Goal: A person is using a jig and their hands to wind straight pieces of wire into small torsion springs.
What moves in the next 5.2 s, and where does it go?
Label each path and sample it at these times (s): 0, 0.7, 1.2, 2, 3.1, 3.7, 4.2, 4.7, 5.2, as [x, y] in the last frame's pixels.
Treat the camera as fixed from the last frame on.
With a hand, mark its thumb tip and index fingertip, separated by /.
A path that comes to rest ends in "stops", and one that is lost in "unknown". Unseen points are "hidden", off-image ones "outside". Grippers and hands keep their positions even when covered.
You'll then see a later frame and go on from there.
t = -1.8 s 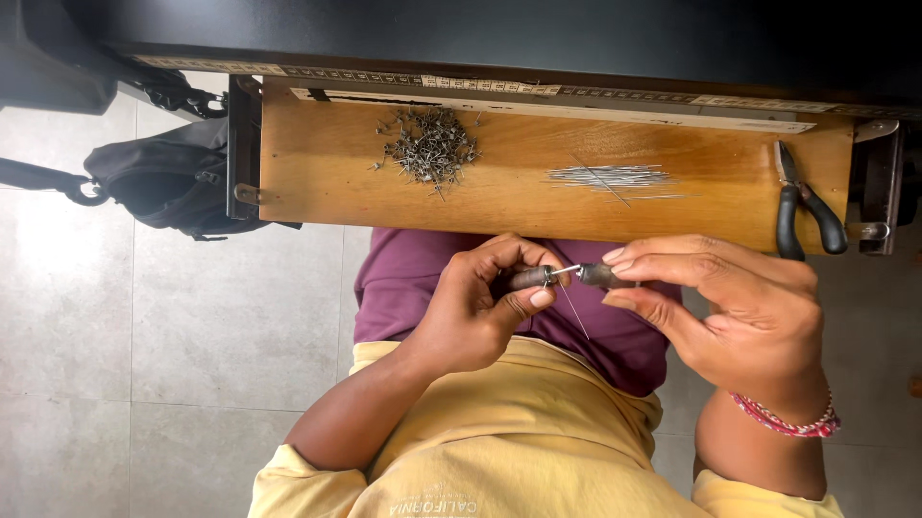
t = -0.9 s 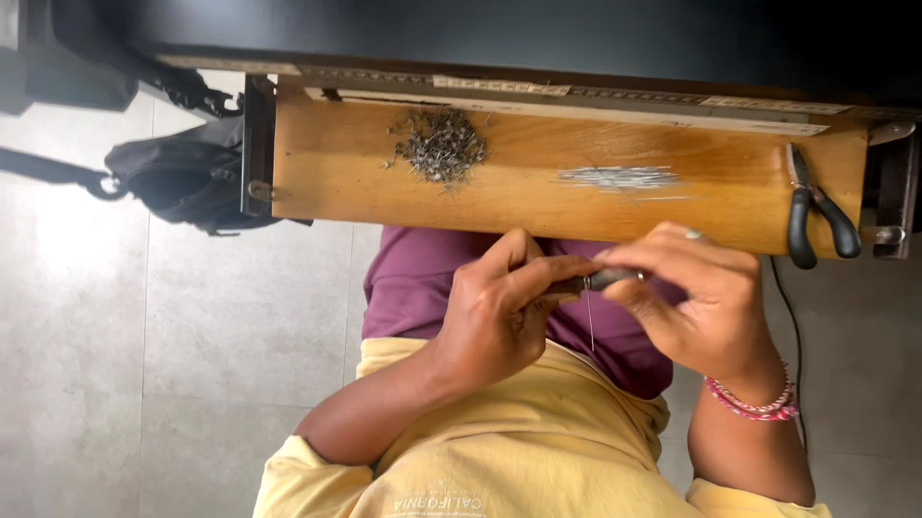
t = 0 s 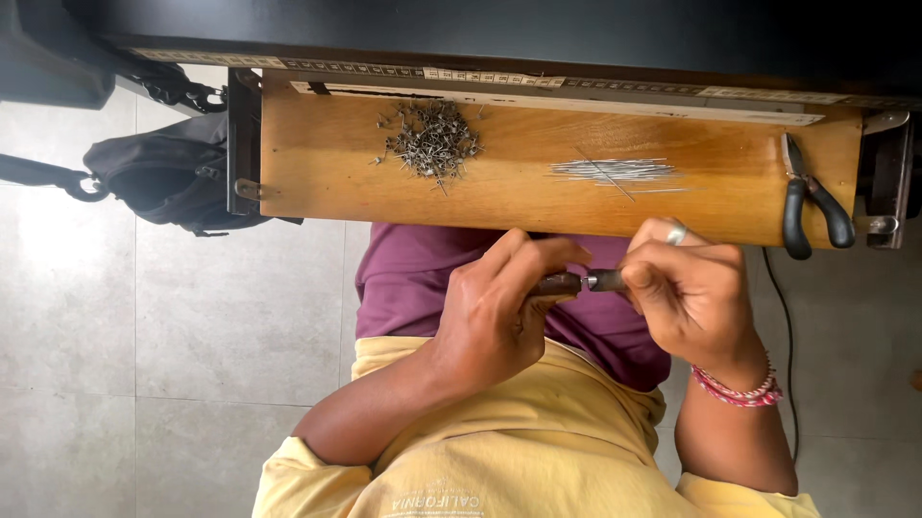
dark-handled jig with metal pin: [558, 285] [411, 188] [468, 228] [527, 246] [553, 275] [535, 268] [546, 270] [550, 276] [550, 281]
short dark cylindrical winding tool: [609, 281] [675, 190] [672, 179] [668, 161] [656, 281] [624, 263] [600, 261] [599, 266] [600, 275]
thin silver wire piece: hidden hidden hidden hidden [582, 275] [581, 296] [580, 301] [576, 297] [577, 261]
left hand: [524, 286]/[559, 271] [427, 207]/[428, 195] [491, 231]/[470, 219] [551, 255]/[544, 231] [551, 277]/[567, 266] [561, 285]/[567, 270] [553, 271]/[570, 247] [527, 277]/[573, 253] [528, 281]/[564, 271]
right hand: [610, 273]/[616, 277] [657, 199]/[634, 190] [619, 159]/[622, 146] [625, 157]/[629, 160] [609, 277]/[602, 280] [613, 281]/[638, 246] [608, 259]/[615, 255] [584, 289]/[594, 251] [596, 273]/[603, 262]

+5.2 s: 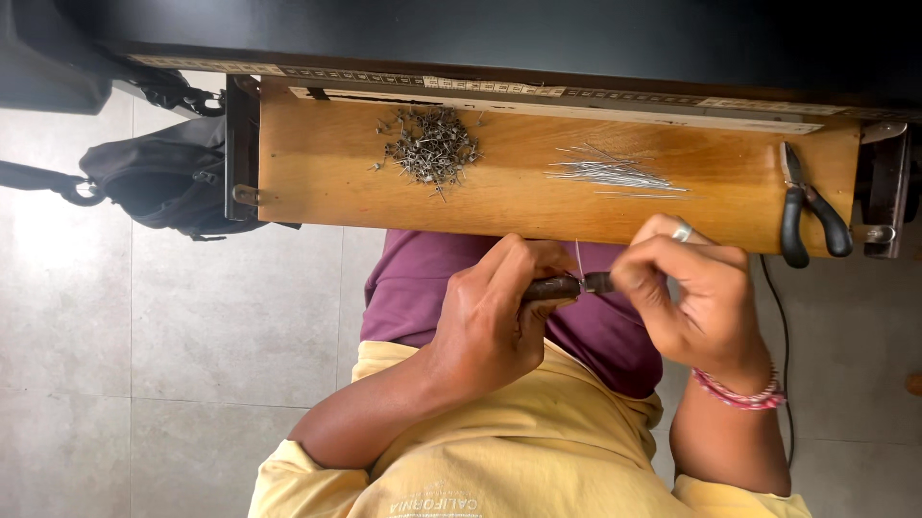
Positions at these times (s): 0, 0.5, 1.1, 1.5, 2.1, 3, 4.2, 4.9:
dark-handled jig with metal pin: [553, 289] [558, 293] [439, 203] [429, 220] [542, 266] [537, 282] [547, 299] [559, 292]
short dark cylindrical winding tool: [604, 283] [606, 286] [678, 203] [680, 221] [685, 257] [620, 275] [592, 292] [610, 285]
thin silver wire piece: [581, 269] [582, 289] hidden hidden hidden hidden hidden hidden
thin silver wire piece: hidden hidden hidden hidden [606, 265] [578, 315] [572, 312] [579, 291]
left hand: [532, 289]/[568, 279] [535, 281]/[585, 267] [426, 233]/[459, 216] [462, 210]/[435, 208] [544, 276]/[549, 242] [562, 293]/[565, 285] [563, 299]/[574, 285] [563, 286]/[583, 277]
right hand: [600, 281]/[608, 270] [627, 280]/[649, 305] [665, 200]/[636, 200] [644, 156]/[643, 158] [642, 263]/[640, 266] [618, 296]/[634, 281] [603, 286]/[609, 315] [611, 282]/[605, 285]

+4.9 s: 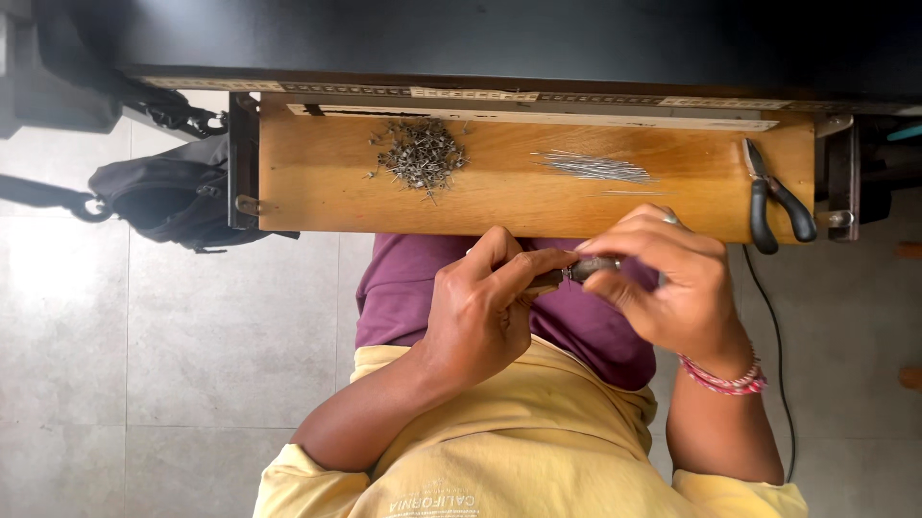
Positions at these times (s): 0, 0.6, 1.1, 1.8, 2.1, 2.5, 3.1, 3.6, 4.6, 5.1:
dark-handled jig with metal pin: [547, 279] [366, 201] [481, 240] [535, 271] [531, 280] [525, 280] [529, 279] [529, 274] [542, 281] [543, 277]
short dark cylindrical winding tool: [594, 269] [651, 172] [656, 155] [643, 263] [642, 272] [635, 276] [583, 252] [574, 265] [587, 276] [589, 269]
thin silver wire piece: hidden hidden hidden [576, 269] [580, 279] [568, 279] [570, 299] [564, 305] [566, 279] [563, 273]
left hand: [551, 273]/[569, 263] [385, 218]/[388, 197] [515, 246]/[495, 226] [533, 273]/[552, 261] [550, 294]/[559, 266] [552, 297]/[559, 276] [553, 285]/[555, 272] [517, 282]/[547, 255] [556, 275]/[561, 259] [513, 280]/[561, 256]
right hand: [594, 264]/[590, 271] [620, 179]/[623, 166] [619, 150]/[620, 152] [606, 271]/[590, 272] [605, 276]/[589, 274] [595, 277]/[585, 280] [600, 263]/[591, 265] [587, 255]/[594, 245] [595, 260]/[602, 298] [571, 287]/[582, 246]

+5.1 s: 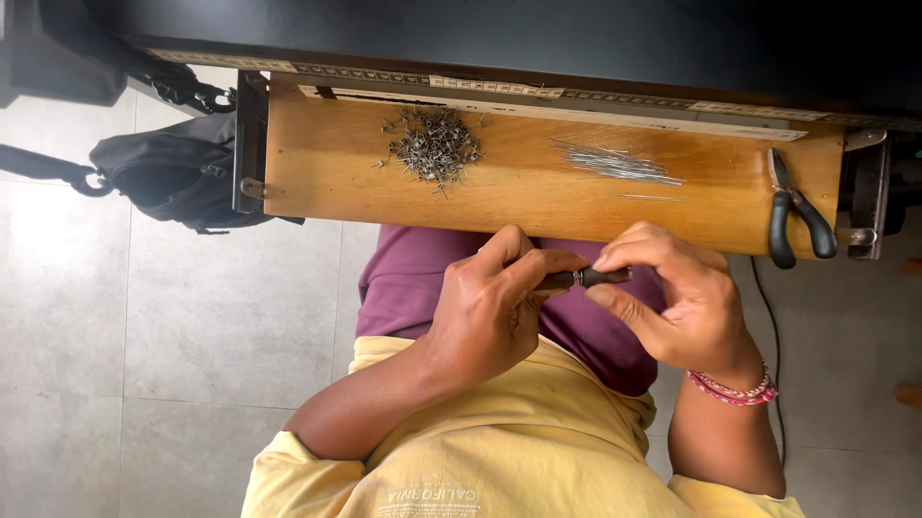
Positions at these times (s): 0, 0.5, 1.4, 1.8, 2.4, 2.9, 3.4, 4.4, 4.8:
dark-handled jig with metal pin: [556, 281] [390, 179] [574, 194] [532, 193] [552, 212] [583, 220] [558, 232] [555, 223] [525, 240]
short dark cylindrical winding tool: [605, 276] [711, 223] [701, 198] [705, 166] [682, 167] [685, 200] [698, 196] [725, 190] hidden
left hand: [525, 281]/[577, 260] [404, 198]/[404, 183] [601, 201]/[568, 143] [566, 199]/[521, 133] [577, 224]/[554, 157] [604, 225]/[569, 163] [584, 239]/[551, 178] [584, 235]/[543, 167] [560, 256]/[546, 187]
right hand: [585, 294]/[599, 252] [688, 219]/[675, 211] [635, 198]/[693, 153] [628, 187]/[659, 139] [619, 190]/[624, 154] [621, 203]/[679, 147] [662, 174]/[691, 141] [639, 199]/[694, 143] [634, 163]/[631, 162]

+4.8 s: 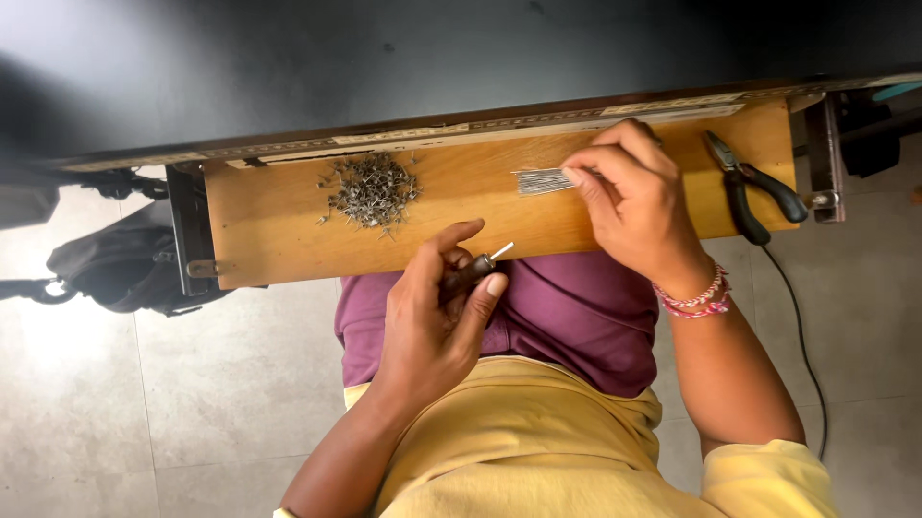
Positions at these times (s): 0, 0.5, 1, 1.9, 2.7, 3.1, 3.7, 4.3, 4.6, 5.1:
dark-handled jig with metal pin: [468, 273] [489, 291] [490, 314] [500, 304] [509, 312] [508, 312] [462, 279] [406, 266] [476, 272] [498, 300]
short dark cylindrical winding tool: hidden hidden hidden [537, 291] [550, 300] [556, 301] [573, 238] [603, 164] [600, 201] [600, 286]
thin silver wire piece: hidden hidden [529, 311] [529, 335] [533, 331] [531, 306] hidden hidden hidden hidden
thin silver wire piece: hidden hidden hidden hidden hidden hidden hidden [544, 161] [541, 210] [536, 303]
left hand: [507, 282]/[478, 217] [495, 297]/[500, 268] [502, 324]/[516, 295] [478, 309]/[512, 278] [482, 310]/[524, 286] [479, 321]/[528, 294] [444, 288]/[450, 301] [422, 266]/[404, 256] [487, 279]/[478, 254] [494, 302]/[521, 285]
right hand: [569, 171]/[567, 171] [549, 263]/[548, 263] [550, 305]/[551, 303] [543, 285]/[548, 274] [539, 321]/[551, 274] [544, 313]/[558, 289] [558, 256]/[554, 236] [571, 161]/[571, 168] [564, 198]/[566, 208] [555, 291]/[555, 292]

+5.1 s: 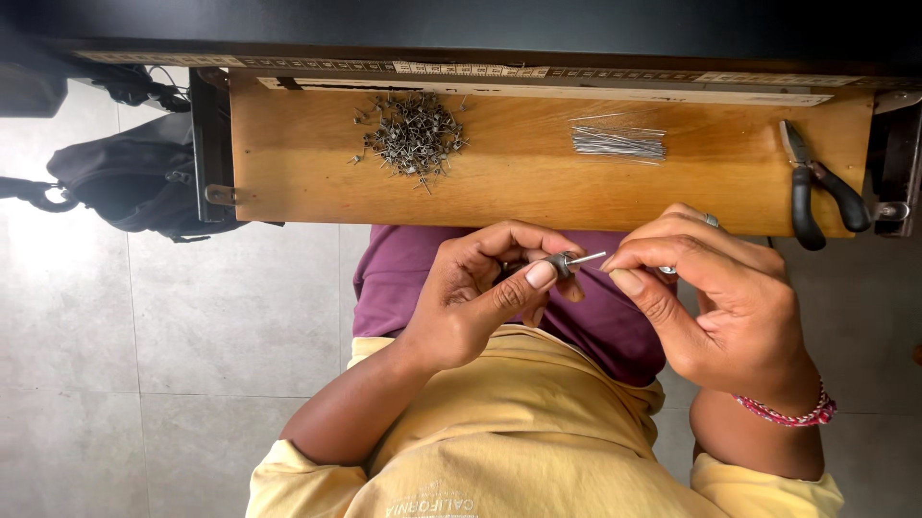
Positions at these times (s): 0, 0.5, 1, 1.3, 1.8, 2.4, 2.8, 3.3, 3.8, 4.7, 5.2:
dark-handled jig with metal pin: [549, 268] [535, 268] [548, 262] [561, 274] [558, 270] [561, 271] [519, 249] [391, 190] [519, 233] [536, 267] [539, 265]
short dark cylindrical winding tool: [667, 268] [617, 267] [593, 252] [602, 267] [606, 263] [612, 263] [629, 228] [656, 149] [649, 180] [632, 256] [589, 258]
thin silver wire piece: [591, 276] [582, 300] [580, 302] [583, 274] [583, 291] [581, 269] hidden hidden hidden hidden hidden
thin silver wire piece: hidden hidden hidden hidden hidden hidden hidden hidden [606, 137] [584, 297] [565, 271]
left hand: [547, 270]/[575, 256] [561, 280]/[569, 263] [512, 274]/[571, 238] [528, 271]/[580, 253] [522, 273]/[583, 245] [526, 268]/[583, 244] [473, 266]/[506, 256] [402, 192]/[389, 183] [536, 241]/[518, 219] [557, 279]/[566, 263] [549, 276]/[561, 260]
right hand: [615, 266]/[613, 268] [609, 287]/[639, 260] [606, 251]/[613, 236] [621, 250]/[648, 284] [593, 278]/[605, 240] [613, 266]/[600, 254] [608, 245]/[635, 235] [621, 147]/[631, 146] [617, 169]/[618, 163] [635, 269]/[642, 248] [608, 262]/[612, 258]

